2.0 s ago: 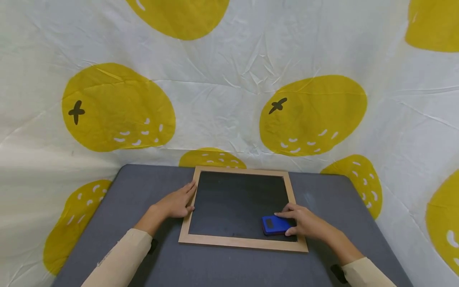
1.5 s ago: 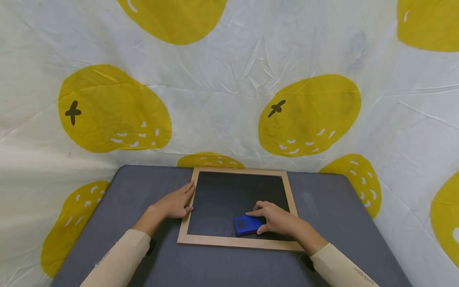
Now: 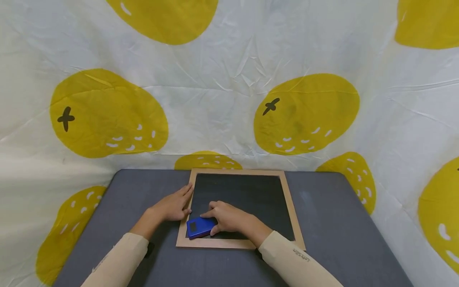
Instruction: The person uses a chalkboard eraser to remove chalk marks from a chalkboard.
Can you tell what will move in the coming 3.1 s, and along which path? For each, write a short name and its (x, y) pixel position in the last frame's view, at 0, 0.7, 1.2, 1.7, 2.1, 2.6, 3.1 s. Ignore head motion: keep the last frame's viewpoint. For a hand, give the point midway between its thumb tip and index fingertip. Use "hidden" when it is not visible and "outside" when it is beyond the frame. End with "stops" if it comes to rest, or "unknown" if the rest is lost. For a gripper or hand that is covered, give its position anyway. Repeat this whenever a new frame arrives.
blue chalkboard eraser: (201, 227) (223, 225) (245, 223) (274, 205) (297, 193) (307, 188) (312, 187)
right hand: (208, 226) (231, 225) (253, 223) (285, 207) (307, 197) (316, 193) (321, 194)

